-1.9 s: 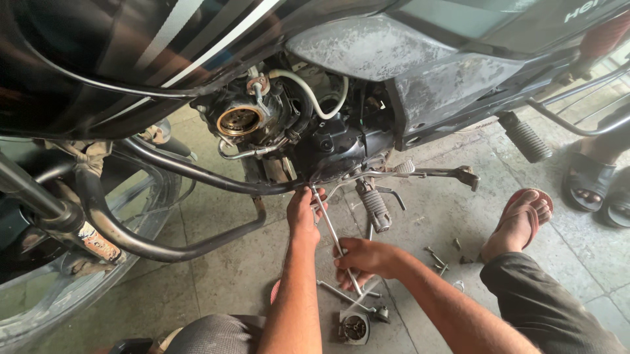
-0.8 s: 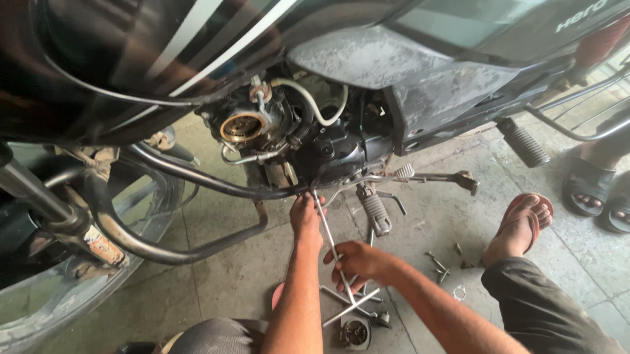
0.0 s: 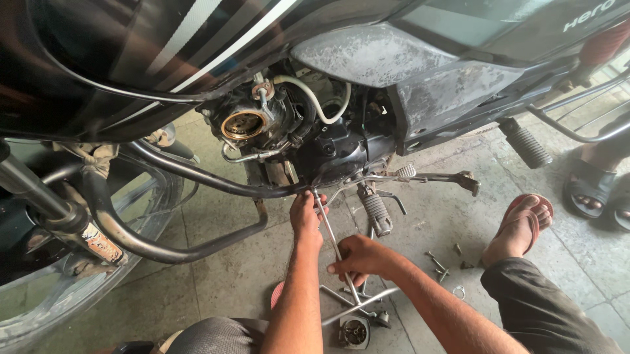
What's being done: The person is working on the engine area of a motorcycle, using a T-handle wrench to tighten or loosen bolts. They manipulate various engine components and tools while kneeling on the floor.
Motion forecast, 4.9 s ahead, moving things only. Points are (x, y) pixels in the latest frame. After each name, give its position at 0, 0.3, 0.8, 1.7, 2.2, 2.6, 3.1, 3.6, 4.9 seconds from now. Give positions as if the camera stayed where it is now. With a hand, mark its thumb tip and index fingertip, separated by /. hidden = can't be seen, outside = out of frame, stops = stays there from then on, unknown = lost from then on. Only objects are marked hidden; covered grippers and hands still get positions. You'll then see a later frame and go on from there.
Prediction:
large T-handle wrench: (337, 250) (335, 249) (339, 252) (552, 181) (575, 195) (526, 204) (409, 192) (387, 172) (387, 173)
long silver bolt: hidden hidden hidden (374, 234) (418, 283) (431, 257) stops
left hand: (308, 193)/(315, 191) (307, 192)/(314, 190) (309, 192)/(314, 192) (361, 253)/(358, 253) (413, 295)/(407, 301) (403, 279)/(404, 283) (310, 183)/(294, 187) (297, 154)/(311, 158) (283, 159)/(300, 160)
right hand: (334, 269)/(339, 266) (336, 267)/(338, 266) (337, 274)/(341, 270) (524, 212)/(516, 221) (596, 208)/(586, 197) (533, 220)/(526, 189) (433, 246)/(429, 200) (412, 241)/(408, 185) (410, 236)/(410, 187)

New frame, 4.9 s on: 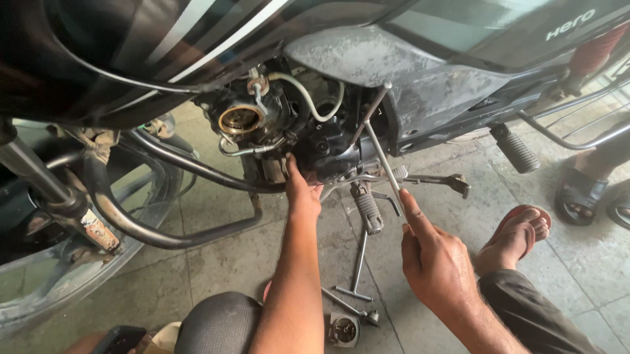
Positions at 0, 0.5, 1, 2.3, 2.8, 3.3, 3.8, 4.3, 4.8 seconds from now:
large T-handle wrench: (389, 172) (389, 175) (383, 174) (571, 300) (491, 255) (395, 244) (381, 230) (361, 225) (386, 270)
left hand: (288, 155)/(305, 157) (288, 156)/(302, 155) (290, 157)/(306, 157) (299, 145)/(319, 153) (280, 147)/(304, 161) (297, 189)/(301, 186) (299, 192)/(305, 187) (303, 186)/(310, 184) (318, 191)/(326, 188)
right hand: (408, 234)/(411, 187) (408, 235)/(411, 189) (402, 238)/(403, 191) (539, 250)/(532, 227) (528, 281)/(502, 258) (402, 286)/(398, 251) (381, 273)/(382, 238) (358, 270)/(362, 237) (388, 310)/(385, 310)

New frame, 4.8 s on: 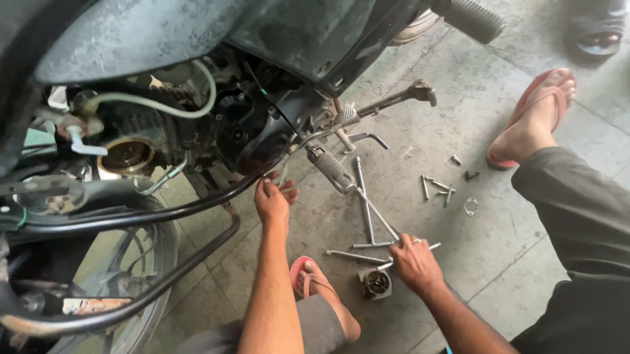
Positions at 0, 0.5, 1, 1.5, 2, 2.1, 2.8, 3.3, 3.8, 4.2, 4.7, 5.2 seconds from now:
small T-handle wrench: (364, 202) (353, 193) (332, 211) (295, 223) (309, 220) (312, 217) (333, 221) (335, 215) (336, 210) (347, 219) stops
gear shift lever: (302, 146) (302, 146) (302, 146) (302, 146) (302, 146) (302, 146) (302, 146) (302, 146) (302, 146) (282, 150) (289, 143) (289, 152)
left hand: (269, 181)/(277, 173) (264, 192)/(270, 180) (273, 179)/(283, 170) (275, 180)/(287, 170) (268, 167)/(281, 157) (267, 167)/(280, 154) (272, 162)/(278, 152) (273, 161)/(281, 151) (281, 163)/(285, 151) (275, 177)/(260, 168) (262, 169)/(271, 155) (265, 170)/(270, 158)
right hand: (400, 258)/(399, 258) (371, 231)/(372, 227) (325, 240)/(326, 237) (296, 253)/(296, 248) (320, 251)/(321, 248) (325, 251)/(327, 248) (342, 246)/(341, 243) (349, 248)/(348, 245) (353, 252)/(349, 244) (363, 248)/(361, 241) (372, 246)/(367, 241) (373, 246)/(369, 242)

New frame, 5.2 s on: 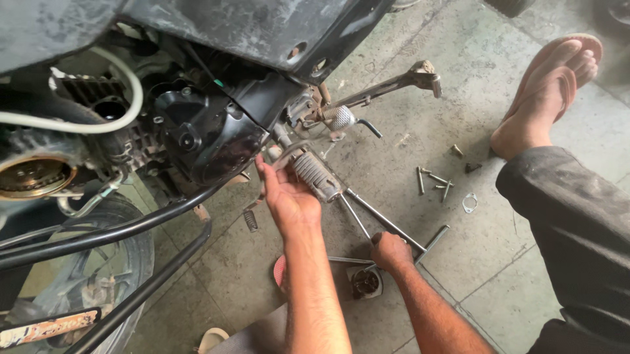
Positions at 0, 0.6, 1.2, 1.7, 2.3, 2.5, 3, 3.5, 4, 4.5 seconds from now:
small T-handle wrench: (355, 217) (357, 220) (363, 241) (346, 217) (349, 224) (350, 231) (349, 226) (346, 226) (339, 224) (344, 237)
gear shift lever: (287, 154) (285, 210) (311, 316) (364, 212) (393, 189) (398, 196) stops
left hand: (259, 169)/(265, 152) (264, 217)/(250, 190) (340, 269)/(314, 230) (362, 226)/(352, 214) (361, 243)/(359, 235) (352, 240)/(354, 233) (304, 296)/(298, 300) (271, 296)/(266, 303) (294, 304)/(286, 304) (293, 232)/(294, 231)
right hand: (378, 249)/(374, 243) (387, 249)/(382, 238) (378, 227)/(374, 230) (393, 218)/(385, 234) (408, 211)/(409, 191) (387, 239)/(385, 221) (379, 263)/(382, 258) (374, 260)/(375, 256) (360, 258)/(364, 238) (365, 256)/(362, 233)

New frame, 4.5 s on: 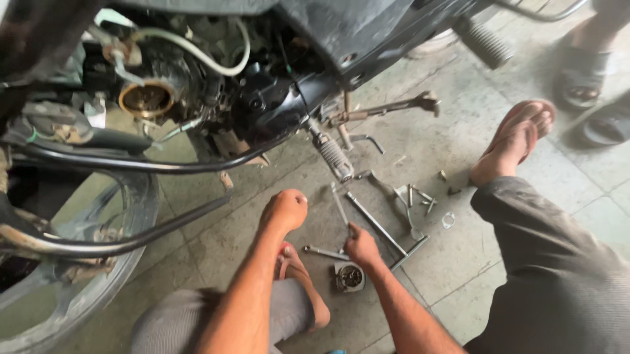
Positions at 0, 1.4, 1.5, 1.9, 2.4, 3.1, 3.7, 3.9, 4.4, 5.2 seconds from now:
large T-handle wrench: (377, 225) (367, 213) (365, 215) (350, 206) (313, 185) (310, 187) (293, 182) (291, 183) (302, 191) (290, 188)
small T-handle wrench: (342, 210) (365, 253) stops
left hand: (302, 199)/(301, 201) (281, 142)/(287, 144) (280, 142)/(286, 144) (283, 141)/(286, 137) (284, 136)/(289, 135) (291, 152)/(297, 154) (348, 213)/(331, 200) (341, 219)/(337, 210) (338, 221)/(360, 224) (291, 172)/(296, 169)
right hand: (351, 242)/(351, 224) (393, 238)/(394, 243) (393, 241)/(394, 245) (358, 225)/(359, 217) (343, 220)/(340, 202) (323, 217)/(321, 222) (325, 229)/(332, 217) (324, 231)/(332, 216) (332, 234)/(340, 222) (322, 220)/(328, 218)

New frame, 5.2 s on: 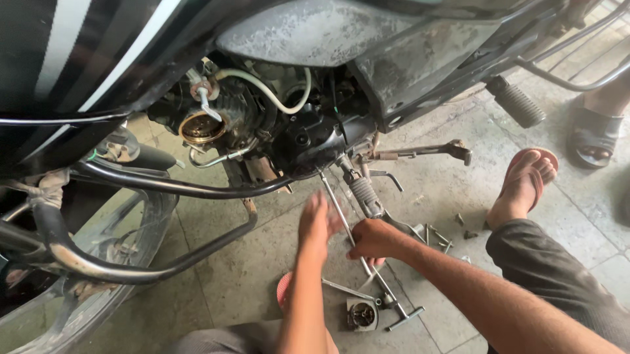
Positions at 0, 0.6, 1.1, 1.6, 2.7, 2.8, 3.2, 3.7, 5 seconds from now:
large T-handle wrench: (345, 224) (346, 228) (345, 229) (346, 229) (333, 214) (332, 215) (331, 216) (344, 225) (417, 264)
left hand: (322, 203)/(325, 200) (321, 183)/(317, 171) (319, 183)/(313, 170) (319, 184)/(312, 171) (304, 178)/(300, 172) (302, 177)/(298, 171) (302, 180)/(298, 172) (311, 174)/(310, 168) (330, 200)/(335, 199)
right hand: (352, 255)/(357, 253) (352, 246)/(344, 244) (351, 251)/(349, 249) (348, 252)/(352, 250) (344, 241)/(338, 239) (345, 239)/(342, 239) (344, 241)/(344, 242) (348, 250)/(353, 251) (415, 282)/(407, 269)

